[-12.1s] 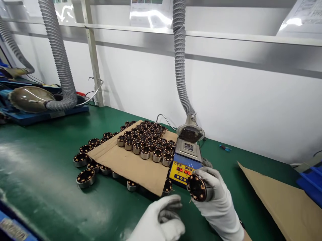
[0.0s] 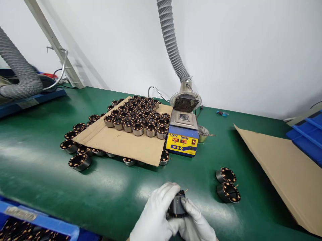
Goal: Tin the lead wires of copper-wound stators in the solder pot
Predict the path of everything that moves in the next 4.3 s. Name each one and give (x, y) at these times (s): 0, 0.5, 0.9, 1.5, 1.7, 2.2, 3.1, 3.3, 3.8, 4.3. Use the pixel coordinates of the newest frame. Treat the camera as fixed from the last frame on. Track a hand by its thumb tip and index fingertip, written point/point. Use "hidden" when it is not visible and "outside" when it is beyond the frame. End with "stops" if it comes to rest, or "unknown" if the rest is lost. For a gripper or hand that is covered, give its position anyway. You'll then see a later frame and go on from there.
copper-wound stator: (177, 204) (177, 203) (178, 205) (176, 202) (177, 205) (180, 203) (168, 205) (170, 205) stops
left hand: (176, 223)/(178, 187) (173, 211)/(171, 181) (165, 174)/(168, 179) (179, 187)/(175, 177) (169, 176)/(166, 176) (181, 195)/(180, 188) (167, 179)/(167, 180) (158, 179)/(157, 173) (166, 185)/(166, 179) (169, 188)/(167, 182)
right hand: (182, 200)/(174, 194) (184, 195)/(171, 194) (185, 197)/(168, 198) (182, 196)/(172, 194) (184, 198)/(172, 198) (186, 193)/(166, 201) (158, 211)/(166, 205) (159, 209)/(169, 207) (159, 209)/(167, 206) (158, 210)/(168, 209)

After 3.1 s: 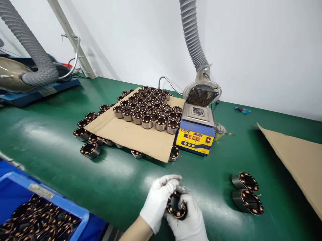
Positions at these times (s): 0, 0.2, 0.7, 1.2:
left hand: (178, 178)/(177, 178) (168, 177)/(166, 169) (176, 183)/(175, 176) (179, 187)/(176, 179)

